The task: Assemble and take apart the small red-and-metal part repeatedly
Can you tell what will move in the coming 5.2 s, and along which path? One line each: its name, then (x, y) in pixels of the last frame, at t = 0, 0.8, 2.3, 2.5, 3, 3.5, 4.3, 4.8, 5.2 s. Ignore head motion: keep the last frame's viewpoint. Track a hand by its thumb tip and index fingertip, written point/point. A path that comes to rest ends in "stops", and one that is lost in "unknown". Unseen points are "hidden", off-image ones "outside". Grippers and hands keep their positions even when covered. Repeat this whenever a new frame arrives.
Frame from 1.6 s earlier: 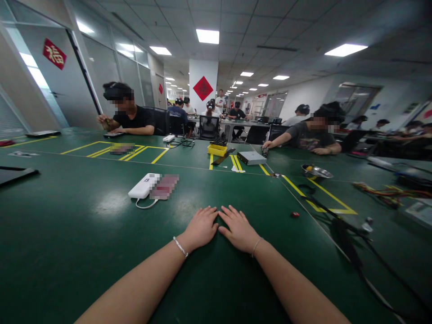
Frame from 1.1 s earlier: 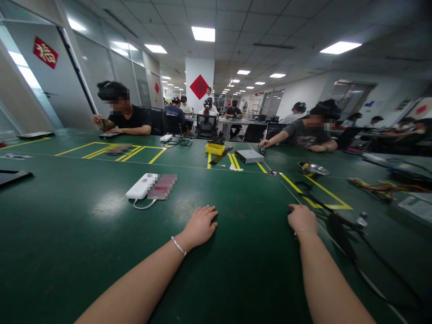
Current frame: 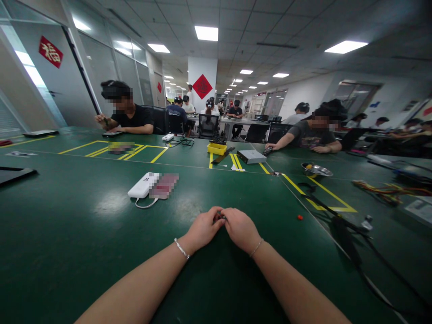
small red plastic cap: (300, 217) hidden (231, 216) (229, 214) (227, 212) (226, 210) (223, 209) stops
left hand: (223, 220)/(224, 212) (216, 210)/(219, 206) (219, 221)/(221, 213) (221, 221)/(221, 214) (219, 223)/(222, 215) (221, 220)/(224, 214) (223, 215)/(225, 212) (221, 212)/(221, 209) (221, 212)/(220, 210)
right hand: (226, 220)/(221, 217) (293, 213)/(292, 210) (232, 211)/(230, 211) (232, 213)/(232, 210) (230, 213)/(229, 210) (228, 214)/(228, 211) (226, 214)/(223, 212) (225, 215)/(220, 210) (219, 223)/(219, 210)

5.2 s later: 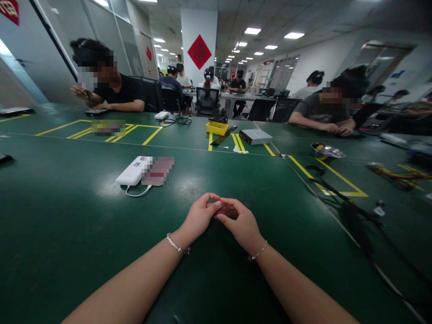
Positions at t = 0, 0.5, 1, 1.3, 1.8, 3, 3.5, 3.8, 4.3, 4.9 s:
small red plastic cap: (222, 203) (243, 197) (282, 200) (303, 202) (303, 202) (303, 202) (303, 202) (303, 202) hidden hidden
small metal and black switch part: (223, 207) (240, 197) (279, 199) (300, 201) (300, 201) hidden (294, 190) (268, 193) (217, 199) (222, 202)
left hand: (222, 203)/(221, 200) (222, 205)/(223, 201) (219, 215)/(223, 209) (220, 214)/(223, 201) (223, 220)/(225, 205) (222, 220)/(225, 206) (223, 219)/(226, 206) (226, 208)/(226, 202) (215, 199)/(218, 196) (220, 203)/(223, 201)
right hand: (220, 215)/(220, 200) (241, 201)/(241, 194) (296, 202)/(301, 201) (256, 198)/(262, 184) (265, 202)/(257, 191) (298, 198)/(297, 198) (292, 191)/(290, 189) (228, 210)/(222, 207) (287, 197)/(292, 190) (245, 202)/(246, 200)

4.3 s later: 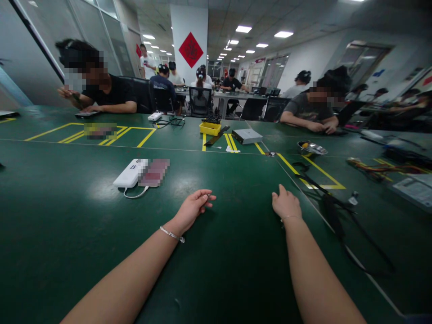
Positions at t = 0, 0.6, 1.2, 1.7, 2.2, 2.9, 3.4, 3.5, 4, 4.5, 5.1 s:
small red plastic cap: hidden hidden (226, 203) (223, 203) (224, 200) (220, 199) (218, 197) (217, 197) (217, 200) (256, 199) (292, 198)
small metal and black switch part: (210, 197) (214, 199) (218, 202) (215, 199) (214, 201) (216, 202) (213, 199) (213, 198) (215, 202) hidden hidden
left hand: (209, 197)/(211, 194) (213, 200)/(216, 198) (217, 209)/(218, 201) (213, 198)/(217, 203) (216, 206)/(216, 200) (216, 206)/(216, 202) (214, 203)/(212, 201) (213, 202)/(212, 201) (215, 206)/(214, 204) (211, 206)/(213, 198) (211, 206)/(215, 201)
right hand: (274, 193)/(279, 186) (236, 199)/(236, 197) (228, 203)/(227, 201) (227, 207)/(226, 201) (228, 200)/(224, 200) (223, 204)/(222, 199) (220, 204)/(217, 196) (220, 205)/(217, 196) (221, 204)/(219, 199) (287, 191)/(286, 189) (268, 189)/(267, 185)

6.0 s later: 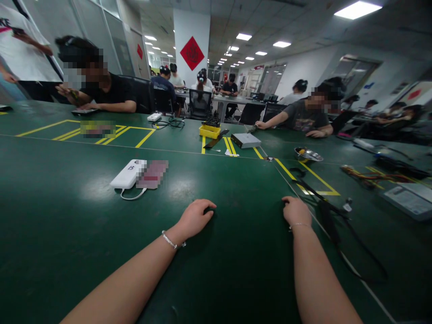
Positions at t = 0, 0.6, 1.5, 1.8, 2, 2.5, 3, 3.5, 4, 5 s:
small red plastic cap: (290, 204) (290, 204) (252, 204) (236, 205) (224, 205) (222, 203) (223, 202) (221, 201) (217, 200) (241, 193)
small metal and black switch part: hidden hidden (207, 196) (212, 200) (213, 200) (211, 201) (217, 201) (218, 204) (214, 201) (240, 194)
left hand: (211, 212)/(217, 208) (216, 211)/(218, 205) (206, 196)/(210, 195) (210, 199)/(215, 200) (211, 201)/(215, 198) (213, 208)/(212, 201) (214, 204)/(213, 209) (215, 202)/(214, 214) (212, 199)/(211, 210) (215, 202)/(218, 208)
right hand: (287, 204)/(282, 200) (246, 199)/(239, 193) (273, 202)/(268, 201) (226, 206)/(225, 203) (226, 204)/(224, 203) (225, 205)/(223, 201) (226, 201)/(223, 201) (221, 204)/(220, 201) (220, 204)/(215, 197) (245, 193)/(242, 190)

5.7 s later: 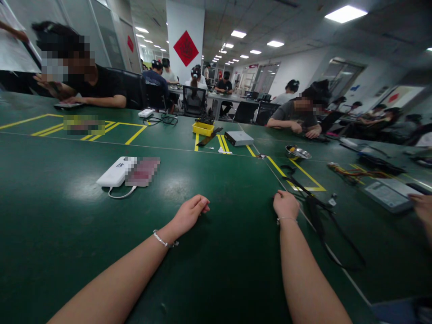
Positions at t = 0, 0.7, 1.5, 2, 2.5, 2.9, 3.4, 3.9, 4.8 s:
small red plastic cap: (252, 193) (275, 199) (275, 199) (275, 199) (275, 199) (251, 197) (226, 196) (216, 199) (213, 201)
small metal and black switch part: (252, 194) (272, 197) (272, 192) (272, 189) (207, 203) (201, 198) (202, 197) (203, 199) (205, 202)
left hand: (206, 200)/(210, 206) (203, 202)/(206, 199) (205, 210)/(210, 204) (205, 207)/(210, 202) (208, 203)/(210, 205) (200, 199)/(205, 195) (200, 200)/(204, 193) (202, 203)/(204, 196) (207, 209)/(207, 200)
right hand: (276, 194)/(274, 191) (203, 222)/(201, 204) (274, 197)/(272, 196) (272, 191)/(270, 188) (211, 210)/(208, 197) (272, 195)/(275, 190) (231, 195)/(229, 193) (220, 200)/(218, 196) (217, 202)/(215, 198)

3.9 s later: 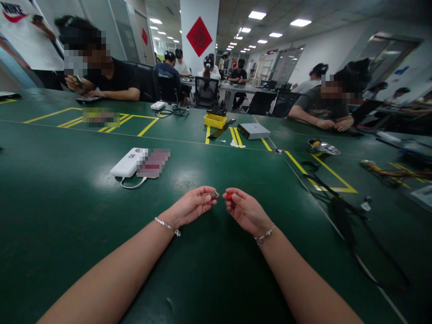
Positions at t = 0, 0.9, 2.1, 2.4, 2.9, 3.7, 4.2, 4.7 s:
small red plastic cap: (228, 195) (225, 198) (220, 194) (217, 194) (262, 183) (301, 197) stops
small metal and black switch part: (214, 195) (215, 198) (215, 196) (213, 195) (259, 184) (298, 198) stops
right hand: (232, 196)/(230, 192) (228, 199)/(226, 195) (227, 194)/(221, 193) (228, 194)/(219, 192) (263, 184)/(263, 181) (263, 188)/(258, 178) (246, 197)/(242, 187) (299, 200)/(296, 195)

